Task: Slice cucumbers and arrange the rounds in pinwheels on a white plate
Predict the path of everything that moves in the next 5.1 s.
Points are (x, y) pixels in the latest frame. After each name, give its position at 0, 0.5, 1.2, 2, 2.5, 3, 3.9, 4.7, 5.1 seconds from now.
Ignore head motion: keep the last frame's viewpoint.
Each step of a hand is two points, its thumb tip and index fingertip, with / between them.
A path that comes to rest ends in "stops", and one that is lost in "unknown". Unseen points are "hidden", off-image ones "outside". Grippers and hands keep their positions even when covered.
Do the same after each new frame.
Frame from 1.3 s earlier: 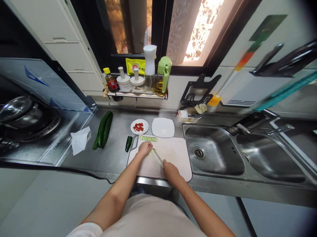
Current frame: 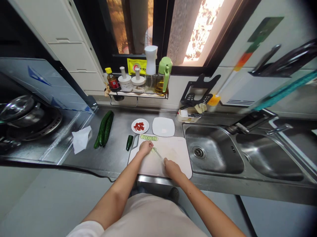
kitchen knife: (161, 157) (166, 164) (171, 164) (170, 162) (173, 162) (174, 162) (166, 164) (162, 162) (161, 161)
cucumber slice: (153, 149) (155, 150) (146, 144) (141, 142) stops
cucumber slice: hidden hidden hidden hidden hidden (158, 140) (152, 150) stops
left hand: (151, 147)/(153, 146) (153, 148)/(153, 147) (145, 144)/(145, 143) (139, 141)/(141, 141) (154, 139)/(154, 137) (154, 139)/(157, 139) (148, 147)/(151, 146) stops
right hand: (169, 165)/(165, 163) (173, 173)/(170, 170) (175, 169)/(174, 170) (175, 168)/(173, 168) (177, 168)/(176, 168) (178, 169)/(177, 169) (171, 170)/(170, 169) (168, 170)/(165, 167) (167, 170)/(163, 167)

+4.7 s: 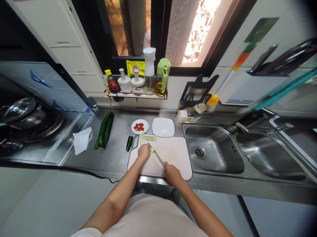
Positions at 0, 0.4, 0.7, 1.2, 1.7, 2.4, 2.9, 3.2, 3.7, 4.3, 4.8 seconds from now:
kitchen knife: (162, 163) (161, 162) (159, 160) (159, 158) (160, 161) (159, 158) (159, 157) (160, 156) (160, 156) (160, 156) (167, 166)
right hand: (168, 170)/(165, 167) (167, 170)/(163, 167) (165, 168)/(162, 165) (165, 166)/(162, 163) (167, 169)/(163, 165) (166, 166)/(162, 163) (166, 164)/(163, 162) (167, 161)/(164, 159) (168, 160)/(164, 159) (167, 162)/(164, 160) (174, 171)/(172, 170)

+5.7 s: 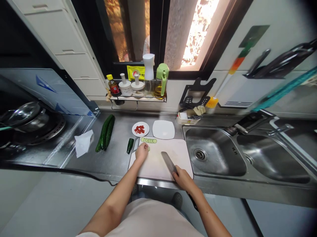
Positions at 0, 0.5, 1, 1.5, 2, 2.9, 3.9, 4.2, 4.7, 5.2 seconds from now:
kitchen knife: (171, 166) (171, 163) (171, 163) (173, 165) (174, 164) (171, 164) (163, 163) (162, 163) (163, 163) (161, 161)
cucumber slice: hidden (155, 141) (155, 141) (155, 141) (154, 144) (154, 152) stops
left hand: (146, 148)/(148, 147) (141, 146)/(141, 144) (142, 146)/(142, 145) (153, 141)/(154, 138) (154, 144)/(155, 141) (154, 151)/(157, 149) (153, 153)/(153, 150) stops
right hand: (174, 172)/(173, 171) (174, 169)/(173, 168) (174, 169)/(173, 169) (176, 171)/(175, 170) (177, 170)/(176, 169) (175, 170)/(174, 170) (169, 172)/(166, 168) (169, 172)/(166, 168) (168, 170)/(165, 167) (167, 167)/(163, 163)

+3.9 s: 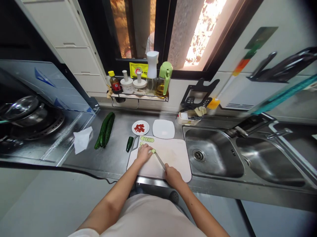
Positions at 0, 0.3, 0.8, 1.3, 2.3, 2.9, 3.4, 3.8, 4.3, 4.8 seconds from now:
right hand: (167, 172)/(165, 168) (168, 172)/(165, 168) (167, 170)/(164, 166) (166, 166)/(162, 163) (166, 166)/(163, 163) (167, 164)/(163, 161) (169, 166)/(166, 163) (171, 171)/(168, 168) (170, 170)/(168, 167) (169, 169)/(168, 166)

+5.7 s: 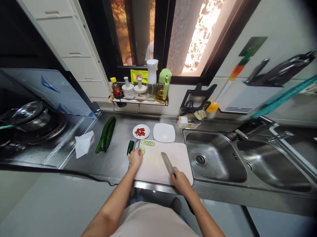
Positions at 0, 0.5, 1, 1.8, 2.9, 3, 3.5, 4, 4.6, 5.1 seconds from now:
kitchen knife: (169, 167) (170, 167) (172, 168) (172, 166) (163, 167) (162, 167) (162, 167) (161, 164) (161, 164) (163, 168)
cucumber slice: (153, 144) (153, 144) (153, 144) (156, 155) stops
left hand: (140, 152)/(141, 151) (148, 147)/(148, 144) (152, 145)/(153, 143) (153, 155)/(155, 153) (151, 152)/(152, 152) stops
right hand: (173, 174)/(172, 172) (174, 174)/(173, 172) (176, 175)/(174, 173) (177, 174)/(176, 171) (168, 176)/(166, 171) (168, 176)/(166, 171) (168, 176)/(165, 171) (167, 172)/(164, 168) (167, 171)/(163, 167) (169, 177)/(166, 172)

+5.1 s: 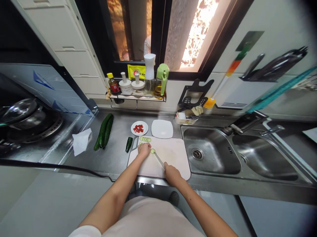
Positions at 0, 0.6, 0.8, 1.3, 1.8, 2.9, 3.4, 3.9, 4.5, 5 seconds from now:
kitchen knife: (161, 163) (160, 160) (160, 159) (160, 157) (160, 156) (171, 158) (171, 156) stops
cucumber slice: (153, 151) (153, 151) (153, 151) (153, 151) (153, 151) (153, 151) (154, 151) (154, 152) (141, 151) (141, 151)
left hand: (150, 148)/(150, 147) (150, 148)/(150, 148) (150, 148)/(150, 148) (150, 149)/(150, 147) (150, 148)/(150, 148) (150, 147)/(151, 147) (152, 149)/(152, 148) (153, 150)/(153, 150) (140, 150)/(140, 149) (138, 150)/(139, 150)
right hand: (167, 171)/(165, 167) (166, 167)/(163, 163) (166, 166)/(163, 162) (168, 162)/(164, 160) (168, 161)/(165, 160) (174, 164)/(173, 161) stops

